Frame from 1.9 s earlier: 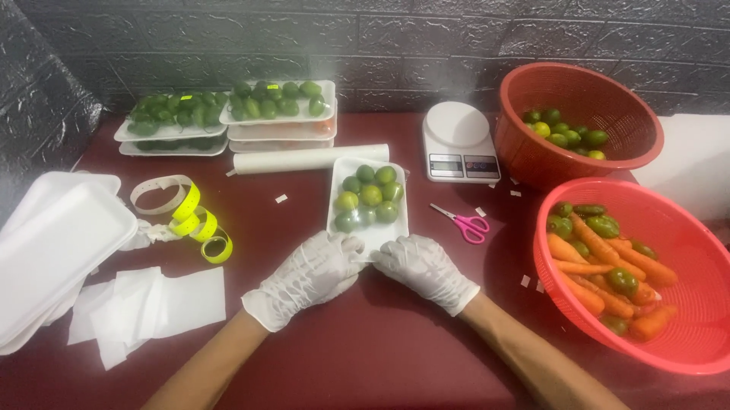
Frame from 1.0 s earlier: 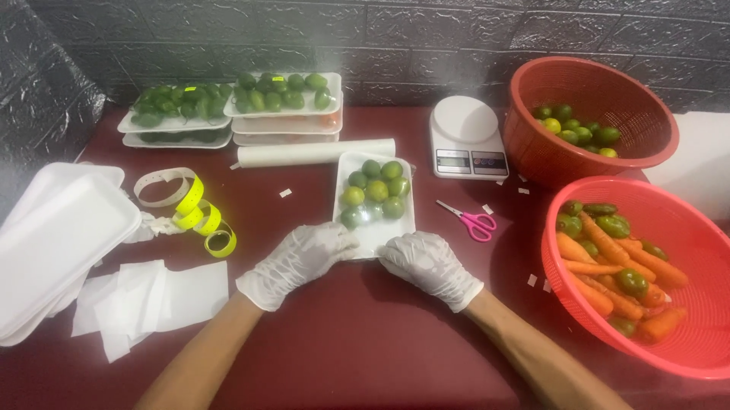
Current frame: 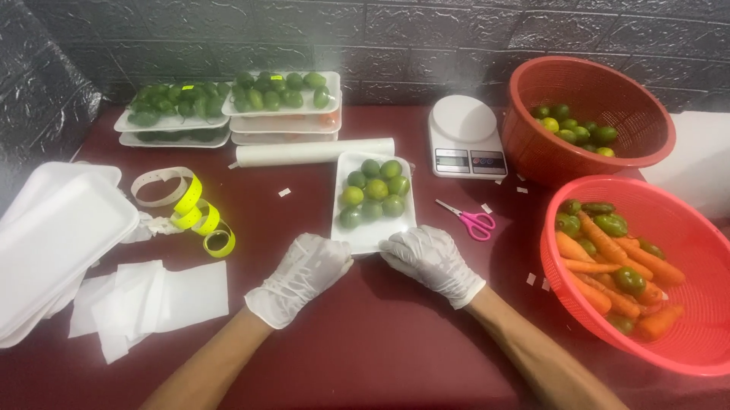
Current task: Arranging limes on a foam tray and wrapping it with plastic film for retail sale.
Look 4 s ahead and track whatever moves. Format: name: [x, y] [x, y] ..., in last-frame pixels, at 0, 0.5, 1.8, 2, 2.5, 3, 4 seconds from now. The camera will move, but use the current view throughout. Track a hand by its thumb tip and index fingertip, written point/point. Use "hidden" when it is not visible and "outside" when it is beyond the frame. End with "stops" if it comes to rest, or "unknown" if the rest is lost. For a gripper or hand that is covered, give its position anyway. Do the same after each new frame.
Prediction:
left hand: [350, 258]/[330, 269] [355, 259]/[341, 256] [369, 250]/[366, 245] [370, 252]/[368, 244] [363, 237]/[359, 234] [362, 233]/[358, 230] [357, 256]/[347, 252]
right hand: [386, 253]/[389, 248] [390, 248]/[392, 241] [386, 250]/[386, 241] [385, 254]/[384, 244] [408, 249]/[404, 235] [406, 246]/[402, 232] [399, 220]/[407, 185]

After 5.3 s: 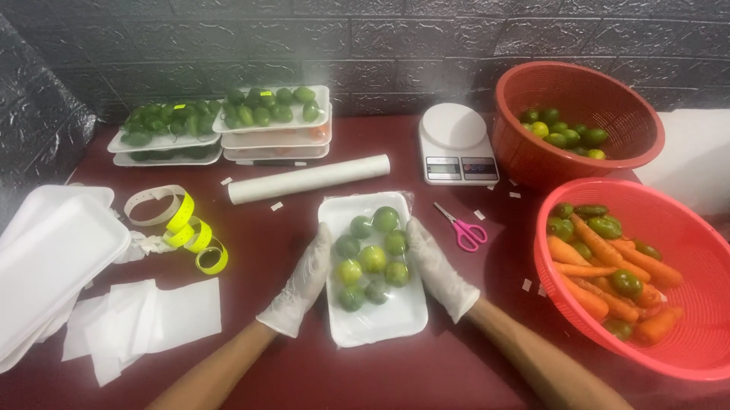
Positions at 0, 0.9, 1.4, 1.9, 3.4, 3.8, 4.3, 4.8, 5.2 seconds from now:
white foam tray of limes in plastic film: [372, 268] [377, 283] [377, 289] [375, 290] [375, 299] [372, 297] [368, 297] [369, 325] [375, 335]
left hand: [338, 217]/[349, 207] [337, 228]/[366, 238] [338, 229]/[374, 248] [337, 231]/[363, 248] [343, 238]/[372, 261] [334, 243]/[356, 264] [336, 241]/[354, 268] [342, 246]/[356, 277] [344, 251]/[360, 280]
right hand: [401, 219]/[387, 215] [412, 201]/[402, 208] [411, 221]/[402, 224] [409, 221]/[408, 212] [417, 227]/[410, 238] [434, 199]/[417, 229] [404, 234]/[408, 235] [401, 228]/[388, 237] [389, 247]/[389, 253]

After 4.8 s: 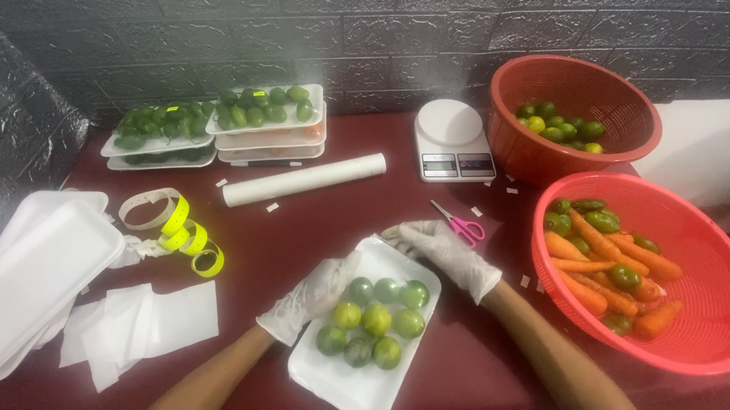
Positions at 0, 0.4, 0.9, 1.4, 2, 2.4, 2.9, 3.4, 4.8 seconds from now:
white foam tray of limes in plastic film: [366, 323] [373, 334] [373, 333] [369, 326] [368, 321] [365, 312] [362, 306] [357, 268] [336, 222]
left hand: [338, 245]/[353, 276] [341, 250]/[357, 279] [336, 248]/[353, 274] [331, 243]/[349, 267] [324, 240]/[342, 263] [324, 235]/[342, 257] [322, 234]/[341, 253] [305, 223]/[326, 239] [270, 221]/[285, 208]
right hand: [396, 226]/[384, 235] [385, 245]/[386, 251] [401, 255]/[383, 230] [492, 298]/[404, 228] [402, 254]/[402, 262] [396, 213]/[370, 246] [398, 237]/[396, 255] [405, 212]/[378, 233] [378, 233]/[372, 224]

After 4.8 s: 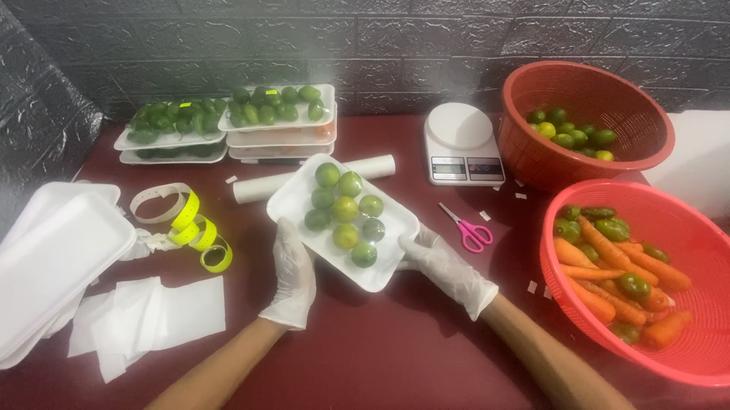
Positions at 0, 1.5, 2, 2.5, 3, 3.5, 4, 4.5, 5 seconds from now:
white foam tray of limes in plastic film: [343, 221] [334, 211] [324, 203] [334, 211] [343, 214] stops
left hand: [278, 218]/[293, 206] [271, 221]/[284, 203] [258, 212]/[272, 201] [265, 214]/[283, 207] [277, 217]/[293, 204] [281, 218]/[296, 206] [278, 216]/[294, 206] [281, 219]/[296, 207] [284, 225]/[287, 206]
right hand: [386, 233]/[379, 224] [395, 238]/[399, 247] [401, 230]/[401, 240] [405, 235]/[407, 248] [395, 231]/[389, 230] [398, 230]/[401, 239] [402, 238]/[395, 244] [395, 233]/[392, 227] [412, 223]/[391, 217]

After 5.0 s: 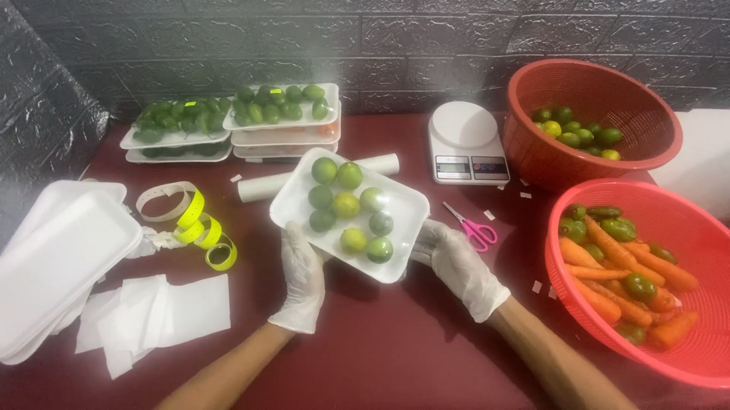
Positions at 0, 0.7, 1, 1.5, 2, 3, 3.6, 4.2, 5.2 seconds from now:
white foam tray of limes in plastic film: [349, 214] [356, 214] [360, 215] [364, 216] [373, 222] [353, 206] stops
left hand: [288, 223]/[291, 205] [315, 224]/[314, 200] [327, 238]/[327, 207] [333, 240]/[333, 206] [339, 246]/[343, 215] [320, 230]/[329, 196] [313, 226]/[326, 194] [325, 230]/[328, 196] [315, 223]/[323, 198]
right hand: [417, 222]/[395, 217] [409, 224]/[405, 226] [425, 219]/[444, 200] [414, 213]/[417, 200] [434, 203]/[428, 201] [425, 212]/[418, 201] [400, 240]/[399, 189] [407, 226]/[407, 182] [421, 205]/[402, 208]

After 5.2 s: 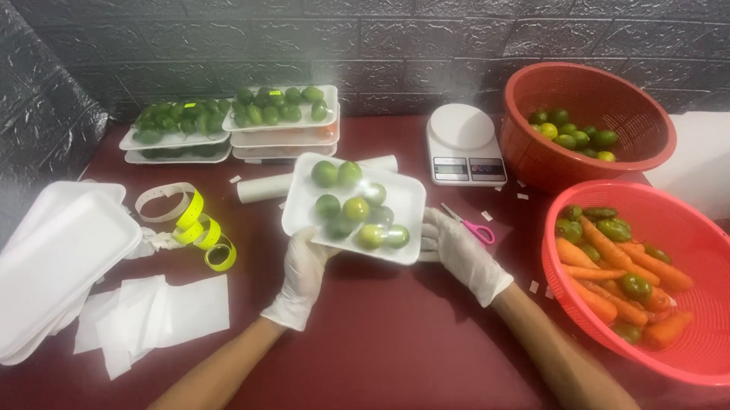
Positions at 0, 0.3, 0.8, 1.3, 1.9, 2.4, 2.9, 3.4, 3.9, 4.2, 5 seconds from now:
white foam tray of limes in plastic film: [354, 210] [377, 261] [391, 297] [422, 255] [408, 248] [379, 253] stops
curled strip of neon yellow price labels: [190, 224] [190, 224] [190, 224] [190, 224] [190, 224] [190, 224] [227, 208] [307, 230] [325, 246] [323, 252] [294, 228]
small neon yellow price sticker: hidden hidden hidden hidden hidden hidden hidden hidden [386, 264] [389, 259] [379, 241]
left hand: [316, 224]/[324, 199] [326, 231]/[335, 224] [354, 241]/[360, 236] [358, 270]/[353, 277] [347, 256]/[344, 247] [257, 193]/[249, 178] [257, 182]/[250, 172] [345, 228]/[345, 212] [381, 265]/[384, 263] [378, 255]/[381, 263] [341, 221]/[339, 216]
right hand: [421, 206]/[402, 209] [420, 203]/[408, 201] [405, 229]/[404, 223] [473, 210]/[467, 201] [456, 203]/[452, 202] [426, 222]/[434, 228] [435, 219]/[446, 228] [412, 245]/[413, 235] [388, 269]/[391, 257] [392, 266]/[391, 254] [393, 251]/[384, 241]

